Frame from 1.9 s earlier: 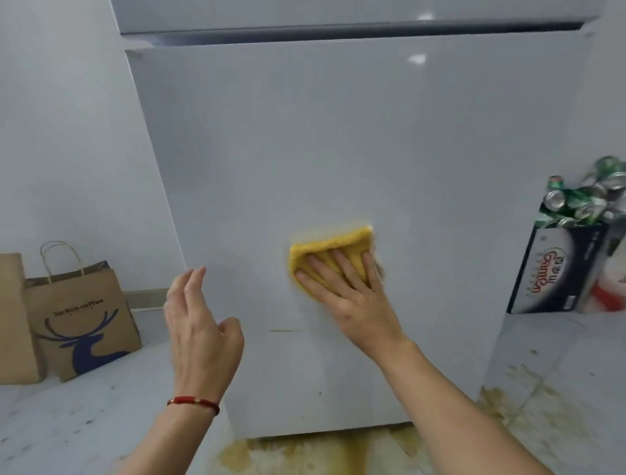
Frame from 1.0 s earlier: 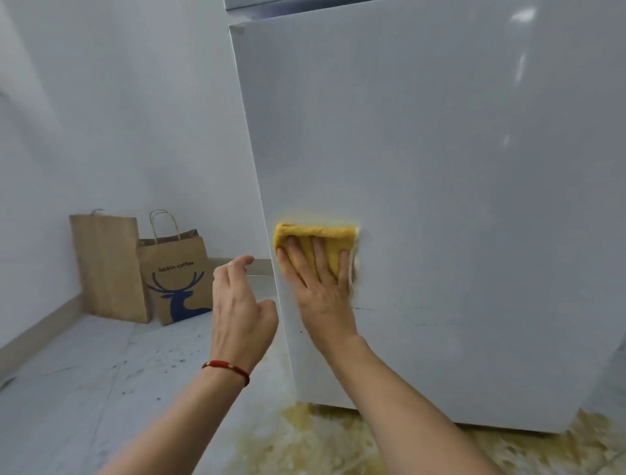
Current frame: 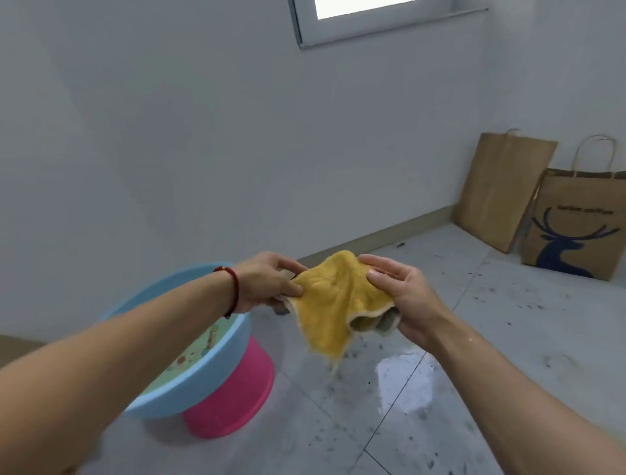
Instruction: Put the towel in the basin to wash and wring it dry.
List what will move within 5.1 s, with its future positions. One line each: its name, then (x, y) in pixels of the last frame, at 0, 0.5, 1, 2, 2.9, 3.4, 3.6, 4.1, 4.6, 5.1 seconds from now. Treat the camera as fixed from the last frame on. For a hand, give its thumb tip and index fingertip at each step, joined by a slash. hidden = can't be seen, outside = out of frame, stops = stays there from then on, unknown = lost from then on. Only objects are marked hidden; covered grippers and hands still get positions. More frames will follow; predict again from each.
yellow towel: (337, 299) (161, 285) (185, 339) (181, 341) (184, 345) (189, 350) (179, 341) (193, 351) (185, 343) (191, 346)
left hand: (300, 295)/(309, 282) (127, 248)/(135, 253) (137, 333)/(141, 328) (179, 339)/(185, 342) (167, 330)/(174, 332) (158, 334)/(179, 350) (166, 334)/(168, 334) (153, 335)/(168, 361) (175, 328)/(175, 340) (185, 330)/(187, 329)
right hand: (370, 272)/(358, 265) (175, 285)/(170, 265) (195, 324)/(203, 301) (162, 324)/(177, 342) (156, 325)/(178, 331) (187, 323)/(206, 317) (160, 323)/(171, 333) (192, 318)/(209, 312) (184, 311)/(194, 313) (164, 320)/(176, 332)

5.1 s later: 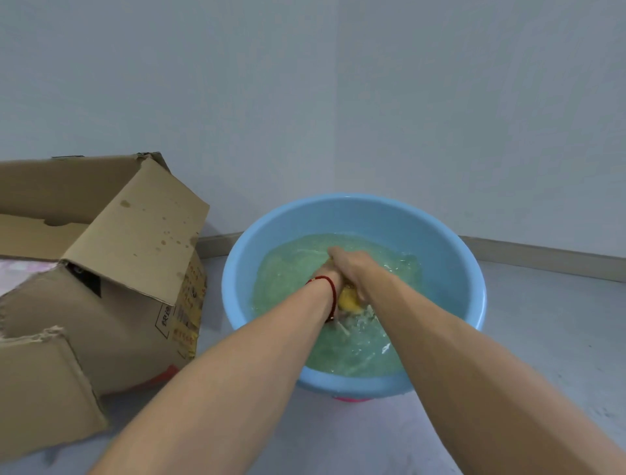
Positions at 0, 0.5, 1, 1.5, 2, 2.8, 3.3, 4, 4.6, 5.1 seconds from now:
yellow towel: (350, 299) (338, 299) (350, 295) (351, 303) (366, 228) (358, 241) (355, 232) (341, 287) (357, 270) (339, 289)
left hand: (354, 277)/(355, 277) (314, 267)/(305, 285) (346, 267)/(342, 287) (332, 270)/(334, 279) (362, 188)/(354, 199) (347, 263)/(356, 266) (349, 248)/(342, 244) (324, 294)/(323, 292) (340, 272)/(344, 265) (325, 307)/(324, 300)
right hand: (332, 250)/(336, 270) (361, 270)/(372, 263) (360, 254)/(368, 263) (332, 265)/(335, 284) (376, 201)/(389, 220) (357, 211)/(341, 192) (394, 193)/(375, 193) (340, 311)/(347, 301) (350, 239)/(333, 260) (336, 304)/(337, 277)

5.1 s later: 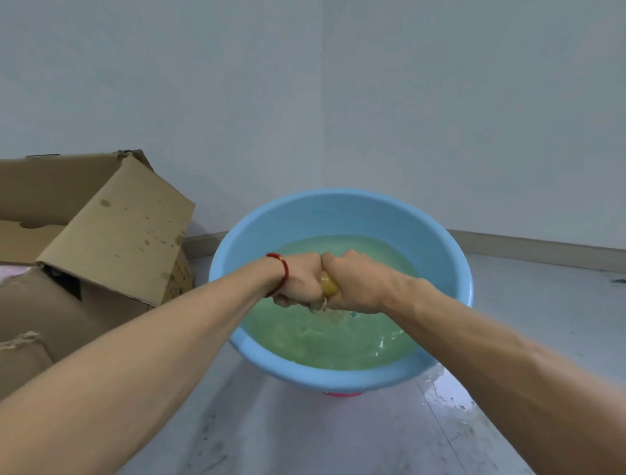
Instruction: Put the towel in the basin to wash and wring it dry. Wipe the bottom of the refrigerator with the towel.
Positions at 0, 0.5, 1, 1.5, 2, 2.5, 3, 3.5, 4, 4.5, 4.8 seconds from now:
yellow towel: (329, 285) (331, 273) (330, 279) (325, 277) (369, 250) outside hidden hidden hidden hidden hidden
left hand: (314, 303)/(313, 296) (304, 248)/(322, 249) (302, 261)/(310, 265) (313, 286)/(310, 285) (369, 273)/(359, 263) outside unknown
right hand: (325, 300)/(327, 272) (334, 275)/(324, 280) (313, 312)/(320, 304) (331, 274)/(329, 258) (369, 261)/(375, 237) outside unknown

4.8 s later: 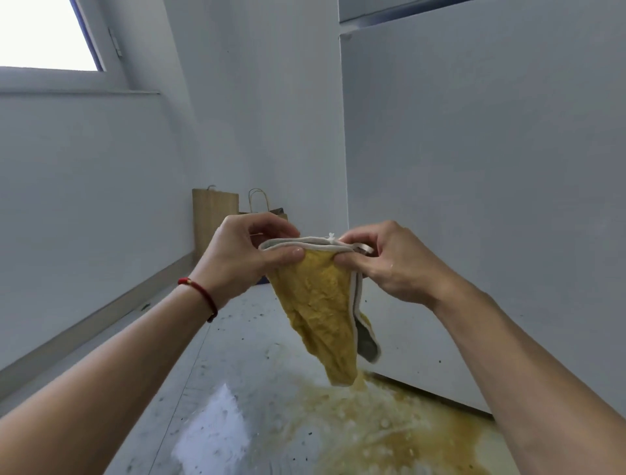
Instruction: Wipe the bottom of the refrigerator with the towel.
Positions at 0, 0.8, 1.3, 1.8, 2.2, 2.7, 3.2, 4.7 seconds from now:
yellow towel: (321, 304) (317, 358) (302, 363) (302, 369) (308, 361) (308, 350) (373, 319) (480, 281)
left hand: (305, 251)/(299, 235) (285, 330)/(297, 323) (296, 340)/(290, 314) (297, 361)/(273, 327) (276, 343)/(261, 331) (281, 334)/(282, 326) (353, 274)/(338, 267) (458, 299)/(477, 278)
right hand: (333, 252)/(325, 250) (329, 321)/(320, 332) (327, 322)/(318, 337) (328, 341)/(323, 315) (331, 324)/(326, 313) (332, 324)/(339, 317) (416, 273)/(355, 291) (455, 308)/(451, 275)

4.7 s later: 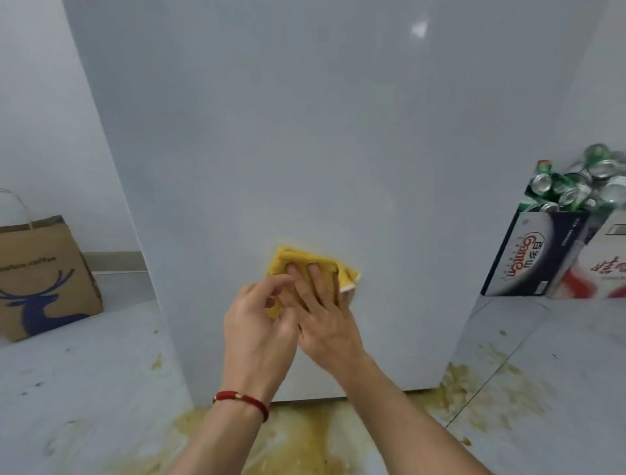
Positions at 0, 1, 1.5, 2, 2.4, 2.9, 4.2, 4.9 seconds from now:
yellow towel: (309, 277) (475, 304) (218, 312) (379, 306) (196, 341) (385, 340) (334, 375) (433, 332)
left hand: (286, 308)/(301, 280) (242, 344)/(244, 316) (146, 373)/(144, 346) (157, 381)/(153, 354) (83, 420)/(71, 388) (161, 415)/(149, 365) (159, 420)/(146, 370) (239, 408)/(243, 366)
right hand: (291, 311)/(281, 276) (464, 292)/(497, 298) (208, 344)/(188, 306) (351, 324)/(369, 290) (209, 354)/(160, 347) (413, 349)/(363, 343) (343, 394)/(312, 383) (395, 340)/(426, 312)

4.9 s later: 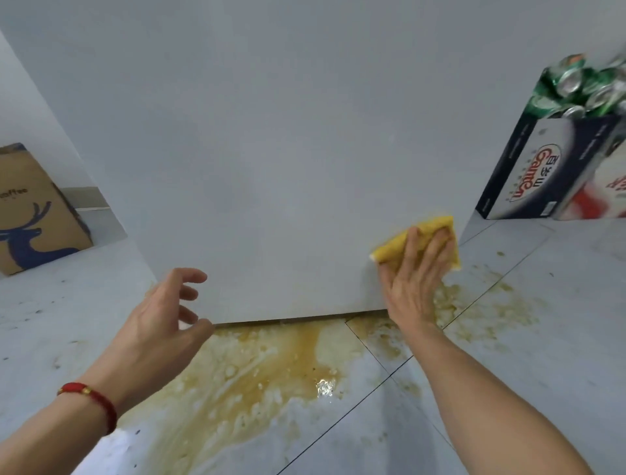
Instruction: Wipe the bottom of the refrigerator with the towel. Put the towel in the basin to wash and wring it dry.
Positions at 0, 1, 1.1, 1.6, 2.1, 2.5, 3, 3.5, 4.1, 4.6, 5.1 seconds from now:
yellow towel: (421, 247) (325, 300) (323, 300) (283, 254) (417, 251) (234, 280) outside hidden hidden hidden hidden
left hand: (207, 319)/(208, 279) (222, 333)/(235, 309) (245, 330)/(257, 306) (190, 304)/(197, 285) (171, 314)/(177, 282) (150, 331)/(159, 297) outside unknown
right hand: (381, 257)/(415, 227) (344, 280)/(341, 297) (337, 276)/(346, 294) (249, 255)/(291, 240) (399, 246)/(445, 234) (223, 281)/(265, 267) outside unknown

